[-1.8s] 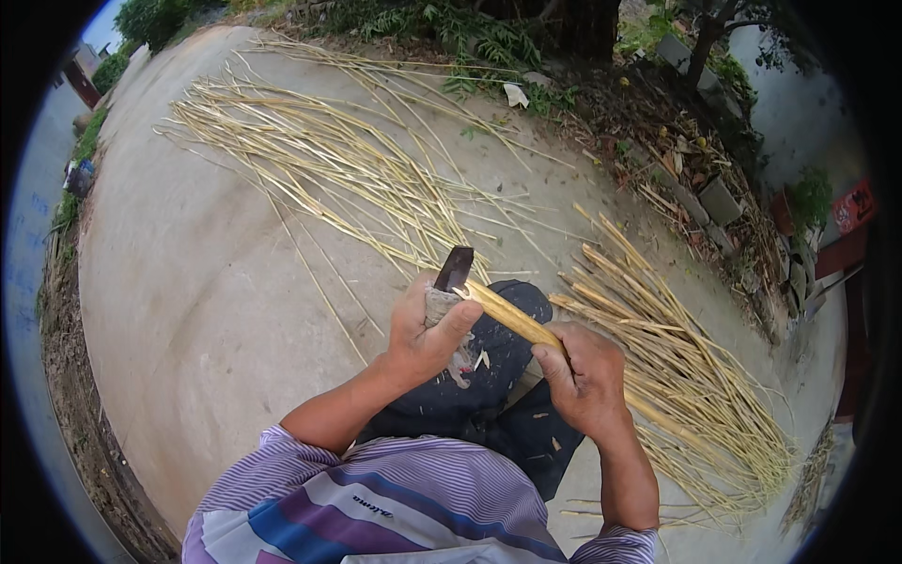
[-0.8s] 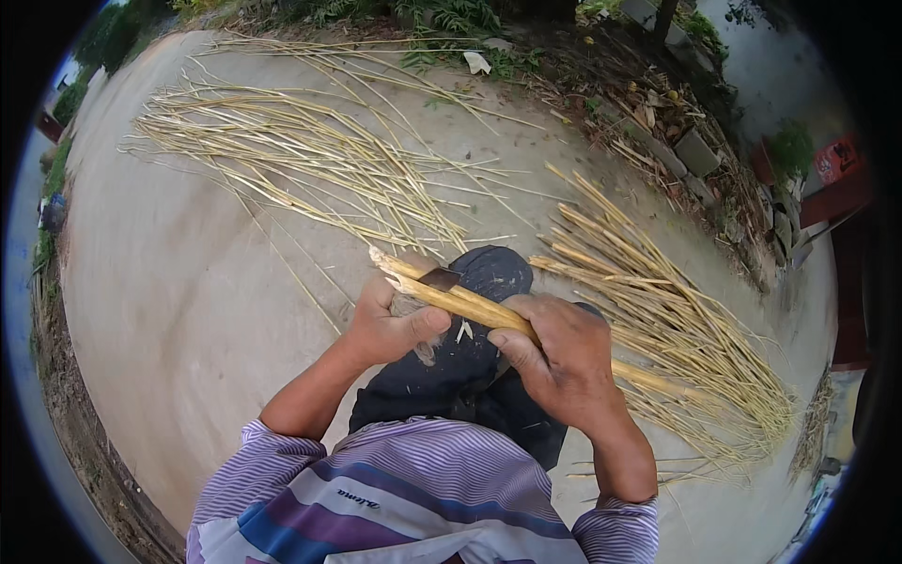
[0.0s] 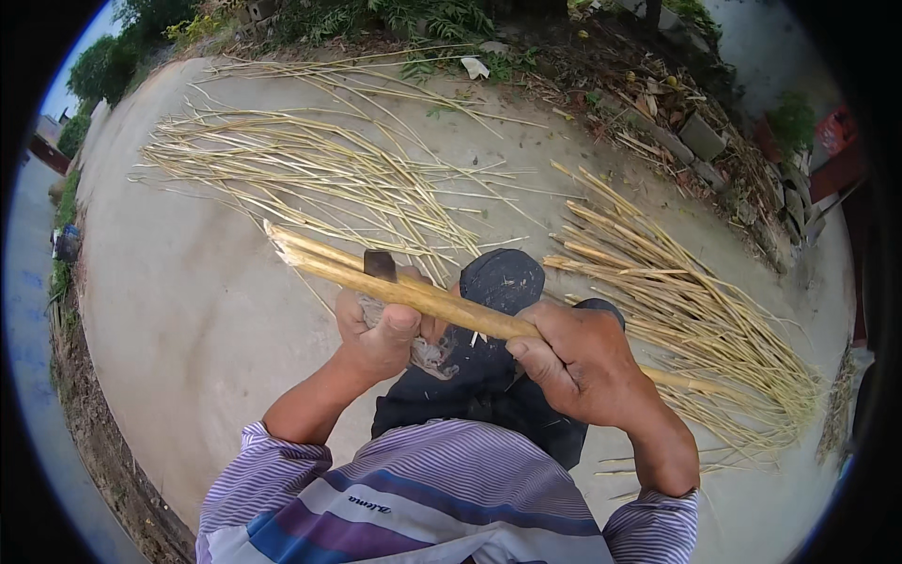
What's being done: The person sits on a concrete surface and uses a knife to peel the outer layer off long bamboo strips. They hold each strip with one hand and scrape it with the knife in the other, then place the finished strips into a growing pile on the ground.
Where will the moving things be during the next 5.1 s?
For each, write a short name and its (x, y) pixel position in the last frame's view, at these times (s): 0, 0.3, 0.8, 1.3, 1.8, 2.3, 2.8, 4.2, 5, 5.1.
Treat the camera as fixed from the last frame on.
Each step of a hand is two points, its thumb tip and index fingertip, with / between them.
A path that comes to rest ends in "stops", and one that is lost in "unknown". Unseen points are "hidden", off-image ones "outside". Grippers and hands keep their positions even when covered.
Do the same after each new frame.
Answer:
knife with cloth-wrapped handle: (381, 282) (453, 319) (499, 351) (481, 336) (509, 323) (424, 280) (498, 274) (487, 292) (475, 277) (418, 275)
long bamboo cane: (564, 345) (559, 354) (580, 372) (577, 368) (588, 353) (580, 337) (568, 309) (533, 315) (522, 303) (514, 305)
left hand: (406, 321)/(413, 298) (466, 369)/(450, 326) (503, 404)/(488, 348) (509, 379)/(494, 328) (526, 369)/(502, 319) (478, 336)/(469, 289) (463, 303)/(476, 280) (500, 342)/(492, 294) (480, 327)/(465, 281) (456, 327)/(448, 279)
right hand: (511, 350)/(534, 340) (512, 362)/(535, 349) (523, 384)/(556, 372) (528, 372)/(564, 361) (536, 362)/(575, 355) (593, 355)/(611, 343) (567, 340)/(593, 328) (545, 344)/(568, 323) (567, 336)/(588, 323) (587, 332)/(609, 324)

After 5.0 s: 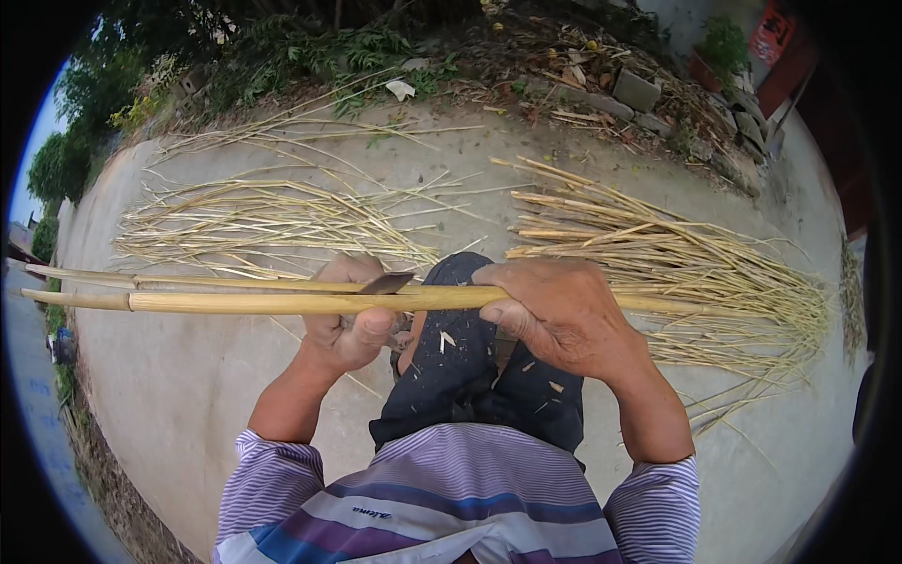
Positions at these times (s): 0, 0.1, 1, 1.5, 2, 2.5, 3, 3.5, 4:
knife with cloth-wrapped handle: (381, 288) (324, 297) (454, 320) (450, 298) (345, 283) (348, 312) (405, 308) (279, 301) (394, 309)
long bamboo cane: (430, 299) (419, 302) (432, 332) (435, 304) (415, 298) (406, 322) (429, 315) (388, 314) (389, 318)
left hand: (390, 329)/(379, 293) (359, 331)/(358, 295) (458, 360)/(444, 318) (436, 324)/(420, 292) (371, 322)/(365, 286) (397, 351)/(385, 306) (435, 347)/(407, 305) (319, 328)/(329, 290) (356, 338)/(370, 295)
right hand: (481, 318)/(507, 301) (506, 309)/(532, 296) (462, 345)/(496, 329) (494, 329)/(509, 303) (509, 327)/(527, 310) (493, 341)/(518, 325) (489, 335)/(500, 318) (520, 329)/(527, 313) (486, 332)/(508, 319)

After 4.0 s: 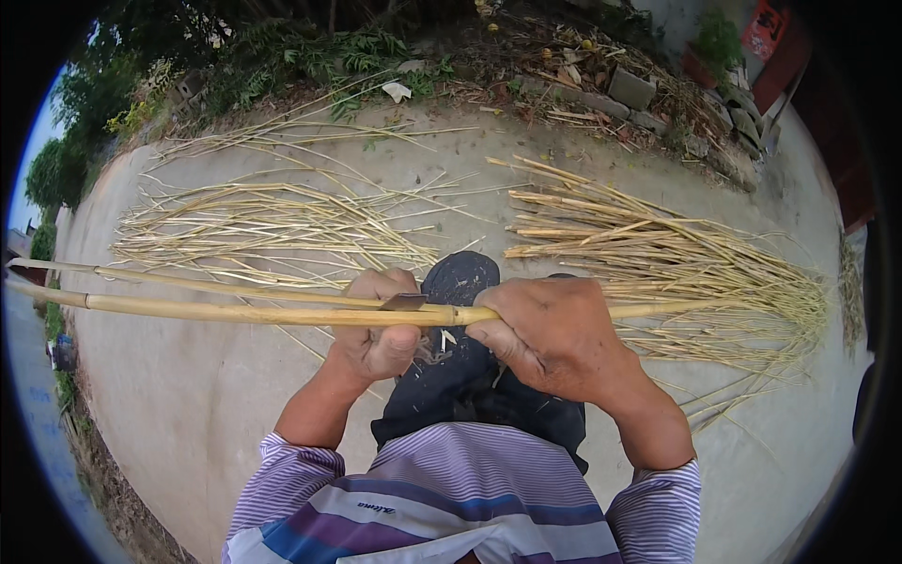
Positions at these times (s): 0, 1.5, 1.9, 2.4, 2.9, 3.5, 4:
knife with cloth-wrapped handle: (400, 305) (378, 298) (387, 302) (347, 281) (337, 281) (366, 272) (373, 256)
long bamboo cane: (395, 314) (357, 313) (342, 318) (312, 294) (294, 297) (299, 284) (306, 271)
left hand: (364, 333)/(376, 292) (379, 331)/(396, 301) (365, 343)/(379, 292) (334, 295)/(385, 287) (333, 298)/(379, 284) (347, 283)/(383, 274) (377, 276)/(408, 270)
right hand: (491, 328)/(512, 314) (442, 319)/(478, 302) (427, 323)/(461, 303) (402, 301)/(444, 290) (377, 303)/(405, 290) (391, 292)/(419, 284) (410, 284)/(441, 278)

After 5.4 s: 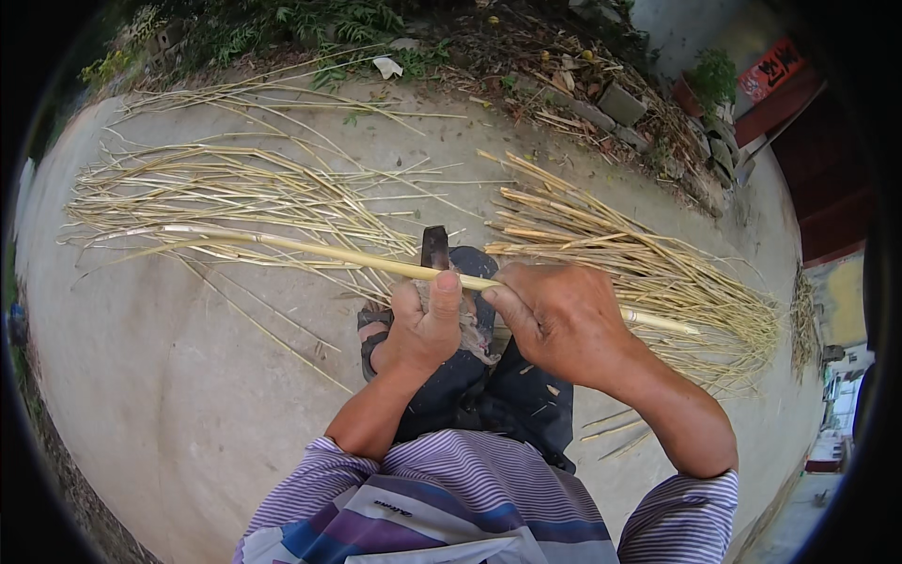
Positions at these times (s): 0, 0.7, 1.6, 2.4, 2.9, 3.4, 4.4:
knife with cloth-wrapped handle: (435, 261) (475, 262) (468, 258) (459, 276) (441, 302) (397, 245) (253, 224)
long bamboo cane: (317, 250) (333, 243) (320, 234) (247, 254) (245, 282) (247, 200) (180, 206)
left hand: (442, 272)/(467, 292) (463, 270)/(475, 281) (472, 270)/(459, 269) (461, 287)/(473, 284) (447, 307)/(455, 304) (399, 244)/(404, 263) (250, 189)/(256, 205)
right hand: (494, 300)/(522, 300) (504, 293)/(532, 294) (506, 294)/(527, 292) (500, 291)/(507, 282) (468, 292)/(485, 294) (433, 276)/(440, 278) (516, 242)/(517, 212)

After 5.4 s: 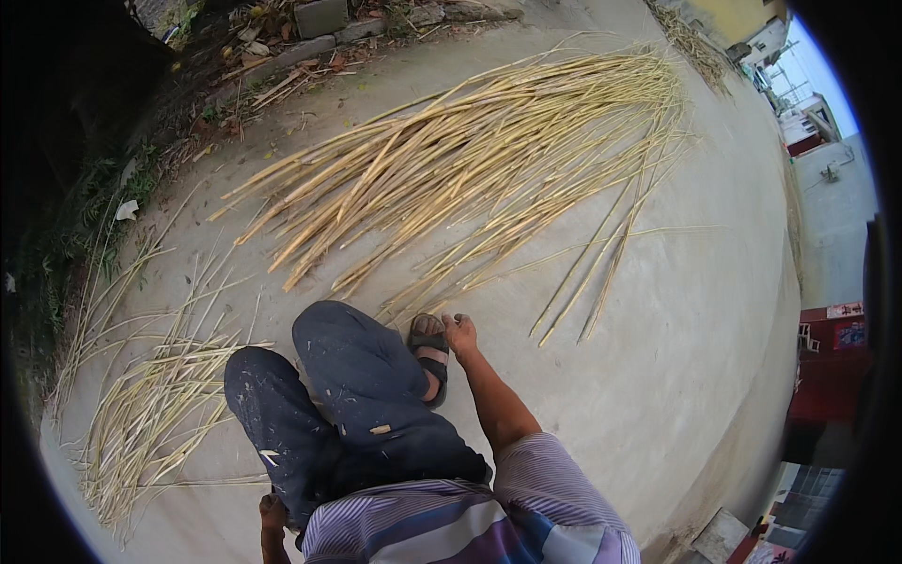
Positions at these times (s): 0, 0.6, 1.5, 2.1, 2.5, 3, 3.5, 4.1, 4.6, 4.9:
knife with cloth-wrapped handle: hidden hidden (194, 523) (216, 515) hidden hidden hidden hidden hidden hidden
bunch of three thin bamboo stalks: (617, 233) (617, 233) (614, 239) (603, 214) (579, 198) (553, 186) stops
very thin bamboo stalk: (578, 248) (578, 248) (578, 248) (578, 248) (578, 248) (586, 241) (579, 225) (577, 206) (583, 211) (583, 211)
left hand: (280, 495)/(281, 498) (271, 493)/(266, 493) (210, 535)/(198, 522) (222, 523)/(217, 530) (234, 527)/(231, 536) (242, 527)/(235, 530) (245, 531)/(242, 536) (250, 527)/(247, 526) (261, 520)/(256, 516) (262, 527)/(260, 524)
right hand: (444, 314)/(452, 318) (445, 285)/(444, 292) (576, 327)/(596, 337) (533, 294)/(539, 297) (495, 250)/(503, 250) (498, 279)/(500, 288) (503, 264)/(509, 272) (516, 250)/(519, 257) (450, 235)/(450, 226) (406, 245)/(402, 238)

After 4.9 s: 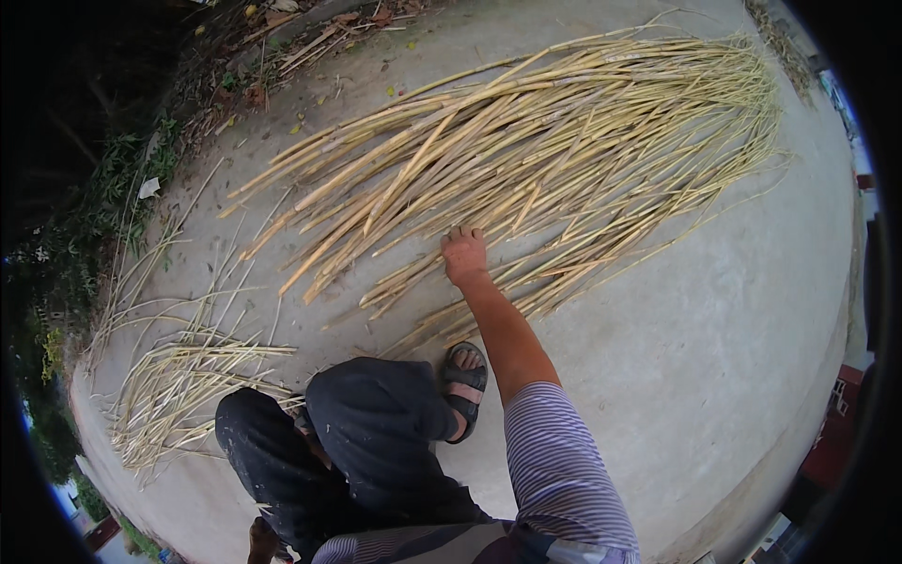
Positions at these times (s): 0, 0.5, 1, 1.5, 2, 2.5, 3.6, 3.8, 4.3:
knife with cloth-wrapped handle: hidden hidden (222, 486) (174, 492) (163, 559) outside outside outside outside
thick bamboo cane: (486, 219) (515, 238) (507, 213) (324, 439) (243, 518) (226, 553) (239, 563) outside outside
left hand: (273, 521)/(271, 516) (276, 508)/(273, 504) (247, 494)/(230, 479) (185, 505)/(182, 482) outside/(165, 546) outside/(175, 560) outside outside outside
right hand: (452, 254)/(449, 245) (471, 280)/(467, 269) (409, 303)/(394, 285) (246, 545)/(188, 549) outside outside outside outside outside

